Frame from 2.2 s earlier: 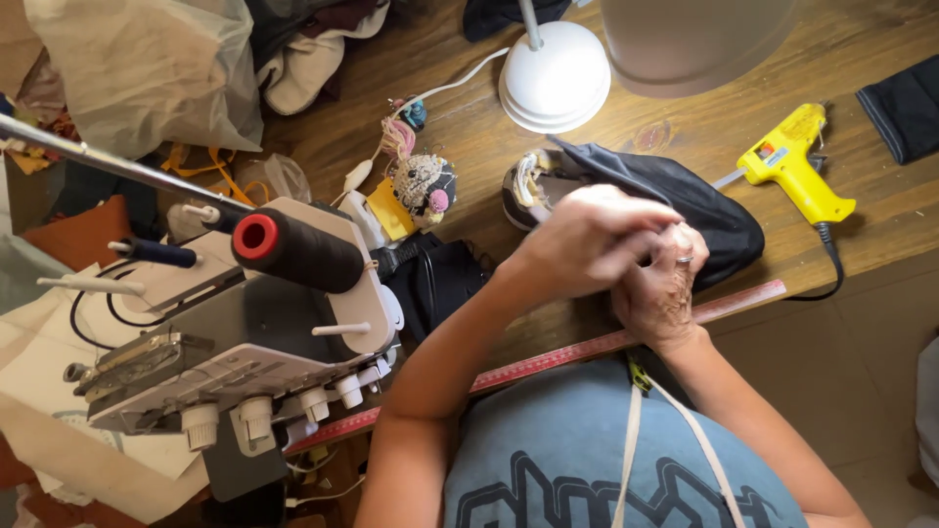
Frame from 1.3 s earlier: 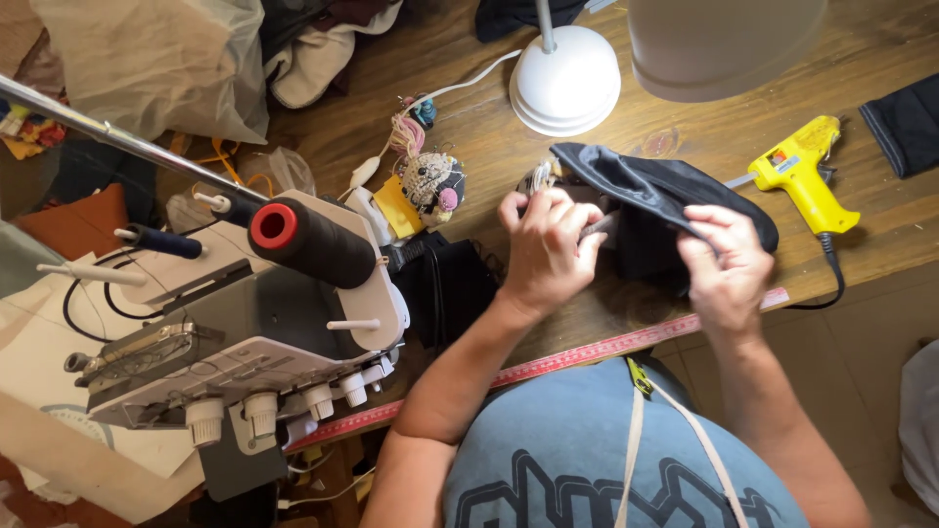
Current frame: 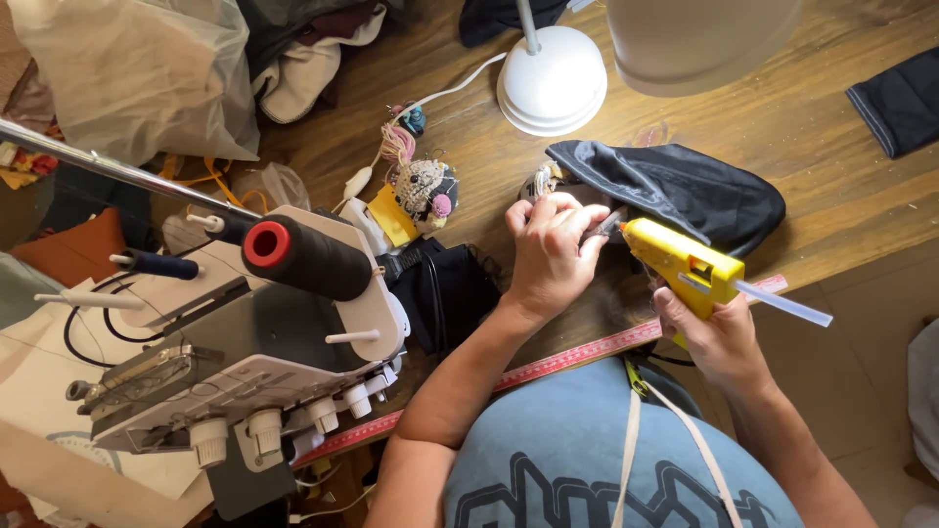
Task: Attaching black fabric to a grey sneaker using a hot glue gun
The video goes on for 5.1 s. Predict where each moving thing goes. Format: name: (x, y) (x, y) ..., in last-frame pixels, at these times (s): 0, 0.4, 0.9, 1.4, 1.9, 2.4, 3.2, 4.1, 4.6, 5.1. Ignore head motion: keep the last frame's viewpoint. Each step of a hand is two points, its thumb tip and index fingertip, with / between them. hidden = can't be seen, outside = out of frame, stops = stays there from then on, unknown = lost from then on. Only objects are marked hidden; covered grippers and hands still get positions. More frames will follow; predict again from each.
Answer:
yellow hot glue gun: (690, 268) (697, 261) (693, 262) (694, 260) (855, 203) (836, 162) stops
black fabric cover: (687, 198) (687, 193) (686, 191) (686, 192) (685, 195) (673, 191) (671, 194) (672, 187) (675, 201) (654, 203)
grey sneaker: (584, 202) (588, 199) (586, 200) (587, 200) (586, 197) (581, 199) (551, 187) (549, 181) (551, 157) (556, 142)
left hand: (604, 237)/(605, 215) (602, 240)/(589, 211) (609, 242)/(586, 220) (609, 243)/(586, 224) (603, 233)/(587, 223) (600, 237)/(586, 226) (588, 236)/(590, 224) (627, 220)/(593, 168) (618, 213)/(588, 168) (627, 199)/(573, 95)
right hand: (661, 293)/(656, 288) (668, 288)/(668, 281) (660, 288)/(662, 302) (660, 279)/(662, 296) (836, 238)/(888, 221) (686, 239)/(726, 197) (612, 264)/(619, 261) (664, 235)/(673, 235) (649, 160)/(636, 136) (619, 151)/(586, 134)

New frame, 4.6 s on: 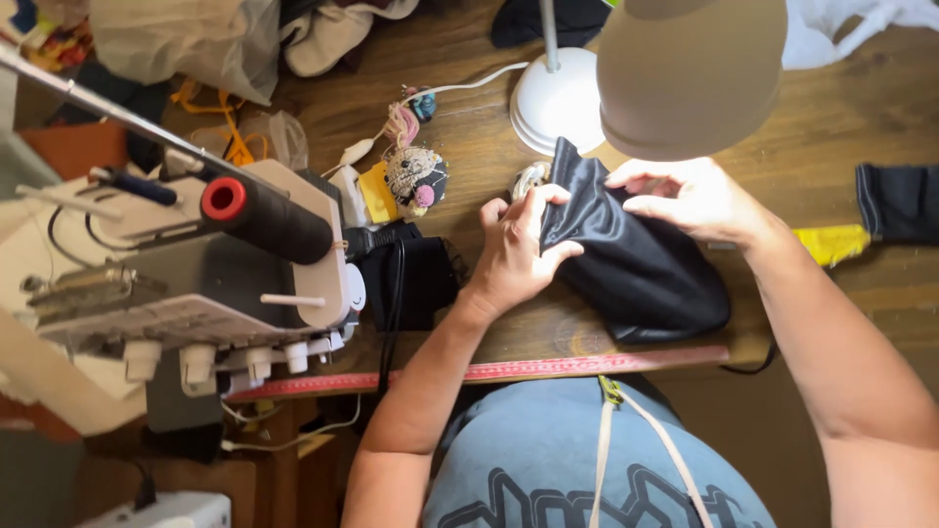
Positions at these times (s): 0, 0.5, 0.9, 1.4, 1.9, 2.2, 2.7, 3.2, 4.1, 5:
black fabric cover: (638, 257) (619, 253) (615, 246) (621, 266) (617, 272) (613, 279) (613, 279) (610, 279) (611, 269) (623, 269)
grey sneaker: (534, 183) (540, 172) (545, 161) (555, 170) (558, 177) (560, 181) (564, 182) (566, 171) (577, 167) (582, 176)
left hand: (582, 253)/(562, 204) (591, 243)/(565, 131) (513, 162)/(510, 182) (579, 242)/(558, 209) (576, 244)/(556, 216) (568, 245)/(553, 223) (568, 254)/(550, 231) (577, 251)/(559, 215) (557, 217)/(559, 197) (582, 204)/(576, 203)
right hand: (627, 210)/(622, 184) (604, 193)/(578, 169) (615, 201)/(577, 179) (628, 201)/(606, 192) (612, 212)/(602, 206) (621, 200)/(612, 197) (677, 161)/(670, 157) (726, 166)/(720, 160) (650, 139)/(654, 130) (641, 139)/(640, 112)

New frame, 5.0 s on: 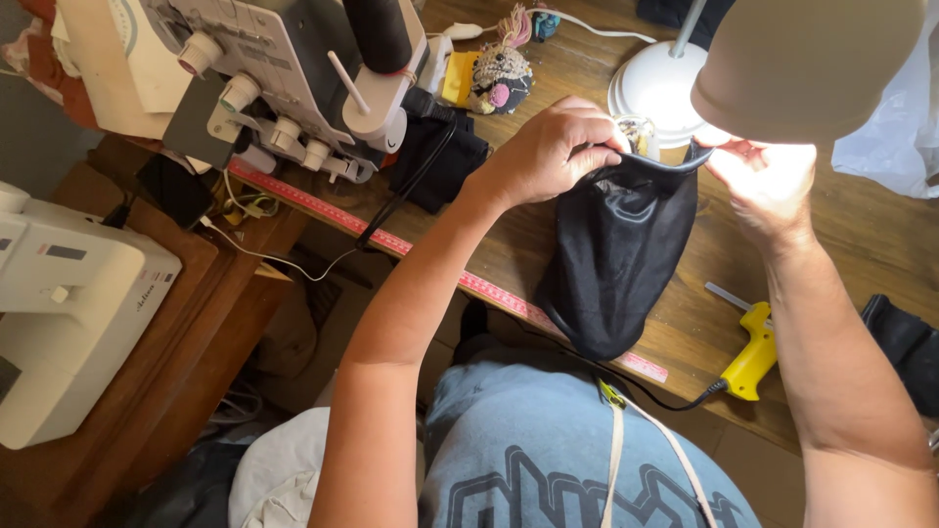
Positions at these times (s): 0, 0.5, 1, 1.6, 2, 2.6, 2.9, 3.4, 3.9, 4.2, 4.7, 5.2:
black fabric cover: (618, 249) (612, 242) (631, 214) (663, 220) (649, 224) (649, 223) (642, 234) (627, 242) (627, 243) (633, 253) (616, 229) (615, 231)
grey sneaker: (635, 139) (635, 138) (584, 186) (525, 242) (521, 242) (545, 185) (558, 155) (599, 140) (604, 146) (592, 151) (649, 151) (657, 150)
left hand: (621, 159)/(617, 156) (617, 141)/(599, 142) (573, 164)/(563, 155) (654, 196)/(664, 195) (672, 206)/(667, 205) (619, 176)/(579, 163) (624, 193)/(600, 140) (614, 163)/(616, 137) (614, 159)/(605, 140) (655, 215)/(646, 207) (578, 311)/(592, 262) (574, 326)/(586, 260)
right hand: (704, 153)/(718, 127) (572, 316)/(652, 280) (597, 300)/(634, 276) (582, 264)/(634, 236) (622, 259)/(677, 229) (660, 266)/(696, 230) (635, 281)/(681, 243) (596, 298)/(647, 265) (642, 297)/(672, 278) (630, 294)/(674, 277) (622, 296)/(660, 282) (634, 295)/(642, 290)

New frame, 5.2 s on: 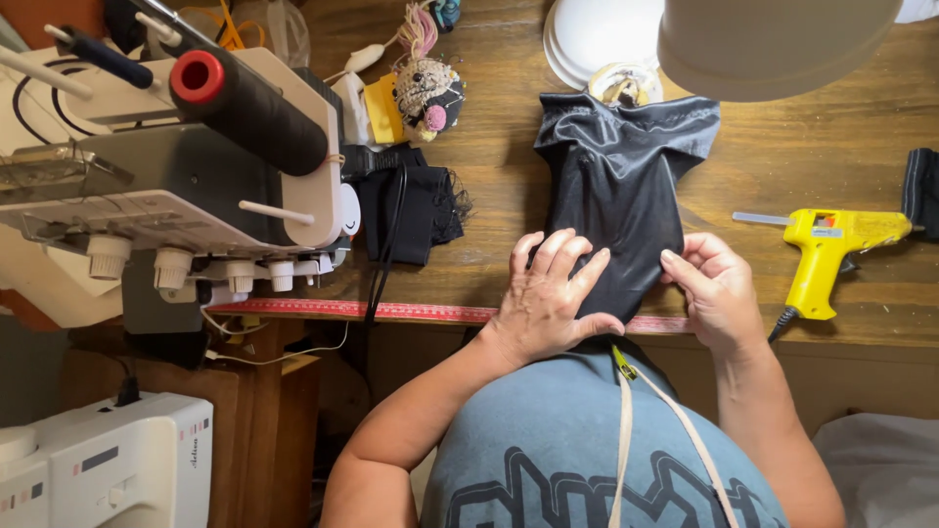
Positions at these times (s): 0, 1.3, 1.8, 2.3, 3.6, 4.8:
black fabric cover: (619, 202) (620, 196) (609, 225) (603, 226) (610, 210) (606, 234)
left hand: (625, 331)/(605, 252) (542, 347)/(547, 342) (596, 175)/(586, 151) (597, 172)/(584, 156) (587, 230)/(558, 209) (681, 191)/(618, 140)
right hand: (665, 254)/(669, 244) (678, 160)/(728, 82) (677, 165)/(647, 156) (658, 170)/(638, 149) (647, 216)/(657, 211) (654, 209)/(655, 213)

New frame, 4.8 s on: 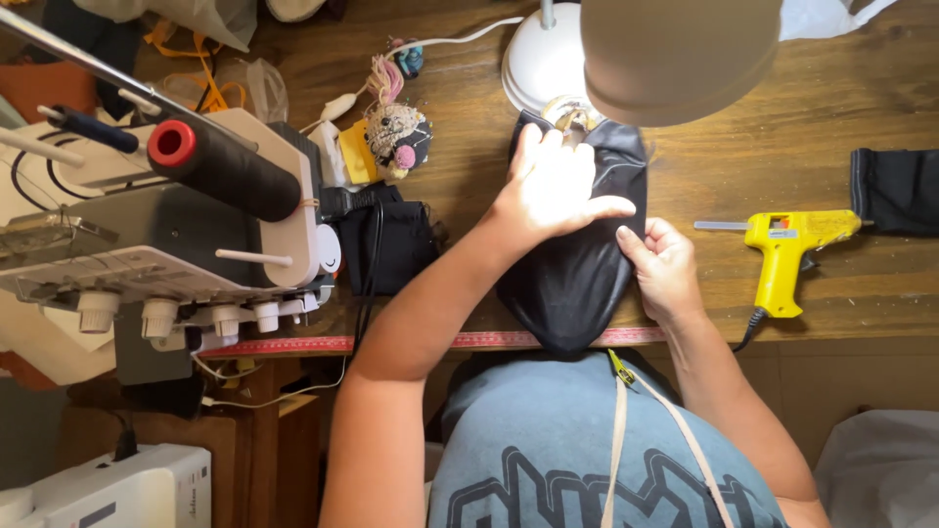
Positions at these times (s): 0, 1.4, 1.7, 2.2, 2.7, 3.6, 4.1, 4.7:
black fabric cover: (577, 252) (562, 276) (557, 277) (543, 286) (545, 308) (548, 274) (571, 294) (571, 286)
grey sneaker: (569, 120) (533, 196) (526, 195) (535, 225) (541, 233) (531, 202) (527, 204) (527, 191)
left hand: (637, 207)/(577, 164) (496, 225)/(487, 250) (525, 251)/(481, 229) (508, 303)/(497, 271) (525, 286)/(530, 282) (515, 274)/(484, 261) (537, 258)/(513, 282) (536, 206)/(539, 218)
right hand: (620, 225)/(622, 229) (591, 237)/(599, 242) (589, 238)/(599, 239) (584, 296)/(576, 263) (580, 312)/(568, 315) (576, 263)/(598, 246) (591, 235)/(608, 240) (594, 233)/(591, 230)

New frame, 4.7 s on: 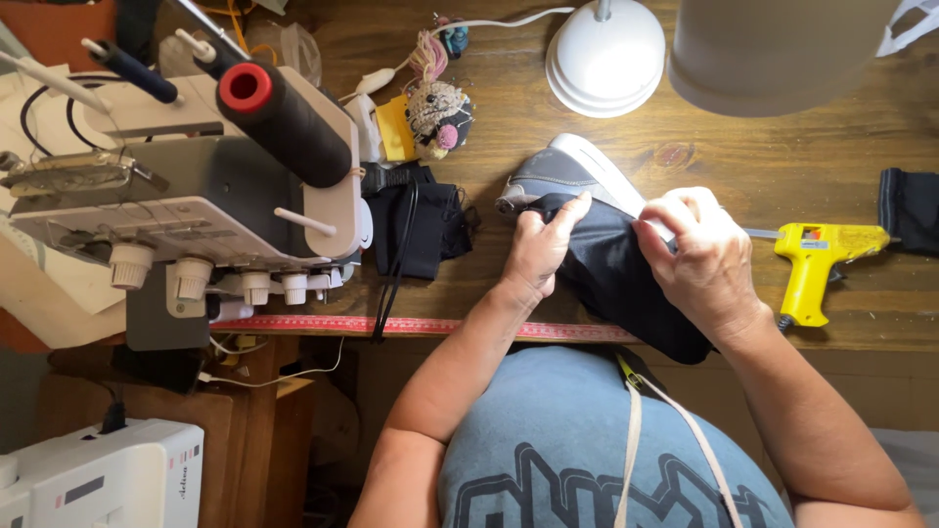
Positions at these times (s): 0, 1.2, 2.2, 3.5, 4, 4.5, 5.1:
black fabric cover: (616, 274) (619, 265) (670, 280) (638, 275) (630, 273) (625, 266) (624, 268)
grey sneaker: (577, 176) (606, 169) (728, 168) (688, 169) (665, 163) (651, 159) (642, 157)
left hand: (589, 191)/(587, 205) (634, 177)/(611, 196) (787, 204)/(692, 182) (716, 206)/(675, 180) (701, 232)/(660, 185) (673, 219)/(643, 184) (681, 210)/(644, 175)
right hand: (645, 223)/(643, 220) (621, 285)/(660, 220) (696, 226)/(720, 197) (681, 229)/(693, 238) (673, 218)/(682, 224) (669, 253)/(682, 257) (668, 252)/(677, 249)

